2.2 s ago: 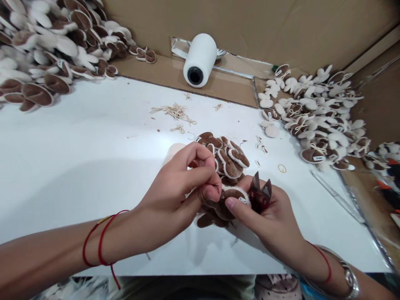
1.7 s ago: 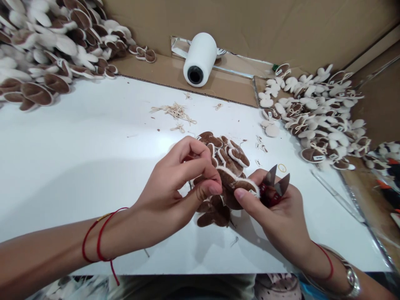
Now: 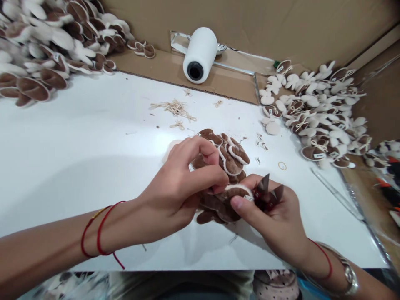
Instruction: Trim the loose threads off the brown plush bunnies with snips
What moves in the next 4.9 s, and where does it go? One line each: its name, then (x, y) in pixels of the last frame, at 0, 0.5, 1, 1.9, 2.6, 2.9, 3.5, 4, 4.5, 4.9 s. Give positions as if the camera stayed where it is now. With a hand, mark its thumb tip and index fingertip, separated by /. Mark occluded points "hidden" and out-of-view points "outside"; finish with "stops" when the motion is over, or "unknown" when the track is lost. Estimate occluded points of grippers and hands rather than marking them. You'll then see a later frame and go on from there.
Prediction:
red-handled thread snips: (266, 194) (268, 187) (273, 170) (250, 191) (247, 188) (240, 187) (244, 195) (254, 196) (253, 199) (267, 196)
brown plush bunny: (226, 201) (229, 188) (242, 170) (231, 162) stops
brown plush bunny: hidden (216, 201) (219, 201) (223, 200) (220, 207) (219, 211) (221, 200) (226, 186) (229, 185) (235, 182)
left hand: (199, 185)/(215, 199) (209, 171)/(209, 181) (235, 248)/(232, 231) (225, 197)/(234, 182) (215, 189)/(220, 205) (213, 203)/(227, 213) (223, 223)/(226, 240) (236, 208)/(214, 211) (235, 202)/(218, 208) (237, 198)/(221, 206)
right hand: (228, 200)/(240, 213) (232, 191)/(243, 206) (252, 165)/(259, 188) (214, 209)/(239, 206) (226, 185)/(226, 206) (221, 191)/(228, 208) (222, 198)/(233, 213) (229, 195)/(243, 208) (230, 200)/(241, 211) (236, 193)/(245, 207)

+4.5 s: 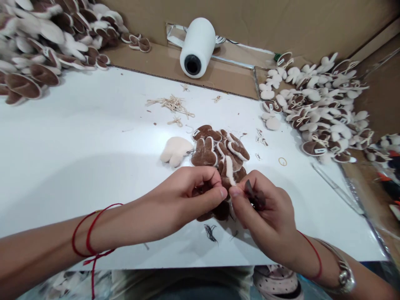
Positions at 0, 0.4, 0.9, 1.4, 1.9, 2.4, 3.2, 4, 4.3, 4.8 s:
red-handled thread snips: (253, 196) (268, 193) (251, 189) (256, 188) (260, 191) (252, 194) (259, 186) (273, 191) (278, 191) (265, 188)
brown plush bunny: (229, 182) (235, 179) (233, 182) (234, 184) (236, 190) (231, 187) (235, 192) (242, 201) (245, 202) (235, 192)
small white label: hidden hidden hidden hidden hidden (223, 201) hidden (237, 214) (239, 215) (227, 202)
left hand: (234, 199)/(218, 206) (236, 195)/(220, 204) (234, 195)/(216, 206) (234, 193)/(218, 207) (237, 201)/(220, 209) (236, 215)/(212, 210) (240, 201)/(222, 216) (245, 213)/(217, 226) (247, 220)/(212, 228) (236, 188)/(218, 220)
right hand: (229, 197)/(241, 208) (236, 190)/(245, 204) (219, 196)/(239, 216) (228, 188)/(242, 218) (232, 193)/(246, 221) (224, 190)/(235, 218) (230, 195)/(256, 221) (241, 198)/(275, 236) (247, 205)/(282, 241) (233, 194)/(253, 226)

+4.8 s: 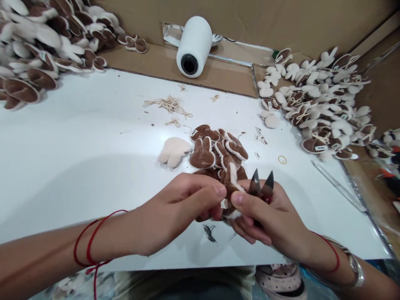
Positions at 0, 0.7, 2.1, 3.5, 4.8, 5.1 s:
red-handled thread snips: (261, 188) (249, 193) (304, 176) (265, 178) (260, 176) (258, 176)
brown plush bunny: (231, 193) (231, 188) (278, 191) (214, 179) (214, 172) (213, 173)
small white label: (224, 203) hidden (210, 176) (225, 187) (230, 194) (231, 197)
left hand: (232, 189)/(215, 222) (226, 210)/(224, 230) (221, 172)/(190, 197) (231, 195)/(223, 215) (221, 192)/(222, 197) (226, 197)/(224, 197)
right hand: (229, 195)/(250, 227) (214, 201)/(239, 230) (273, 185)/(312, 228) (225, 187)/(231, 196) (231, 194)/(236, 198) (229, 194)/(240, 203)

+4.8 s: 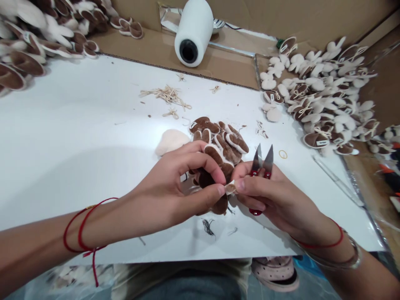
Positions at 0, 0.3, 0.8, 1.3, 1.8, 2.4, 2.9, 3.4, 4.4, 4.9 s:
red-handled thread snips: (261, 169) (260, 169) (255, 172) (255, 176) (252, 189) (238, 185) (236, 184) (232, 185) stops
brown plush bunny: (213, 165) (213, 165) (207, 164) (210, 167) (210, 166) (203, 159) (202, 160) (202, 163) stops
small white label: (229, 187) (231, 190) (231, 192) (230, 202) (225, 194) (220, 184) (219, 184) (215, 185) stops
left hand: (221, 185)/(222, 191) (226, 190)/(223, 190) (228, 198)/(231, 189) (231, 203)/(232, 201) (222, 194)/(224, 197) (218, 181)/(214, 186) (214, 181)/(214, 190) (215, 186)/(211, 195) stops
right hand: (231, 187)/(235, 192) (229, 187)/(240, 197) (229, 192)/(237, 197) (227, 200)/(238, 206) (242, 191)/(251, 210) (229, 194)/(230, 195) (228, 190)/(237, 199) (227, 192)/(235, 197) (226, 193)/(233, 197) (225, 193)/(230, 196)

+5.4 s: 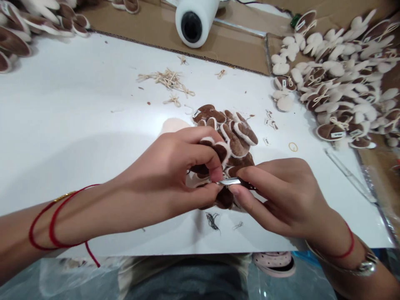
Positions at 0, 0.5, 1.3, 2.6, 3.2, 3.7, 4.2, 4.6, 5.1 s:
red-handled thread snips: (238, 182) (238, 182) (237, 181) (248, 177) (247, 174) (246, 176) (242, 178) (243, 180) (244, 181)
brown plush bunny: (208, 157) (208, 156) (208, 159) (204, 158) (206, 165) (206, 170) (207, 172) (208, 175) (208, 176)
small white label: (220, 182) (221, 182) (221, 182) (225, 178) (229, 175) (227, 174) (226, 178) (227, 180) (227, 180)
left hand: (221, 180)/(217, 189) (222, 183)/(216, 192) (218, 181)/(216, 190) (223, 176)/(219, 186) (231, 175)/(228, 184) (228, 176)/(225, 183) (226, 180)/(225, 185) (225, 184)/(226, 188) (225, 182)/(228, 190)
right hand: (233, 186)/(244, 196) (233, 187)/(241, 193) (233, 184)/(244, 197) (240, 182)/(247, 188) (240, 178)/(252, 189) (237, 180)/(251, 190) (235, 183)/(244, 189) (235, 185)/(243, 190) (236, 188)/(245, 194)

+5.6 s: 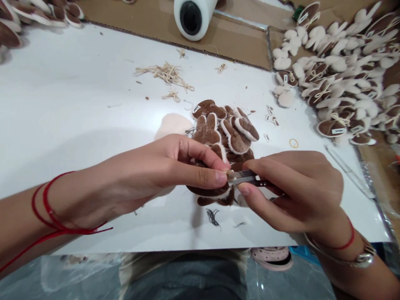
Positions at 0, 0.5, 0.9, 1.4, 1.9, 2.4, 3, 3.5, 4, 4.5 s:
red-handled thread snips: (249, 178) (250, 173) (249, 173) (247, 172) (243, 176) (243, 175) (240, 176) (247, 175) (248, 178) (244, 179)
brown plush bunny: (211, 173) (207, 165) (207, 162) (207, 164) (208, 166) (208, 167) (208, 169) stops
left hand: (225, 179)/(230, 186) (230, 172)/(228, 175) (231, 174)/(230, 175) (230, 173)/(229, 176) (234, 177)/(231, 180) (233, 178)/(227, 180) (240, 180)/(229, 184) (237, 182)/(229, 186) (232, 180)/(229, 182) (230, 178)/(227, 184)
right hand: (239, 180)/(251, 193) (240, 177)/(252, 188) (239, 176)/(252, 189) (236, 176)/(252, 189) (235, 180)/(249, 191) (234, 180)/(250, 191) (233, 181)/(246, 190) (238, 175)/(251, 190) (240, 185)/(251, 193) (237, 182)/(241, 183)

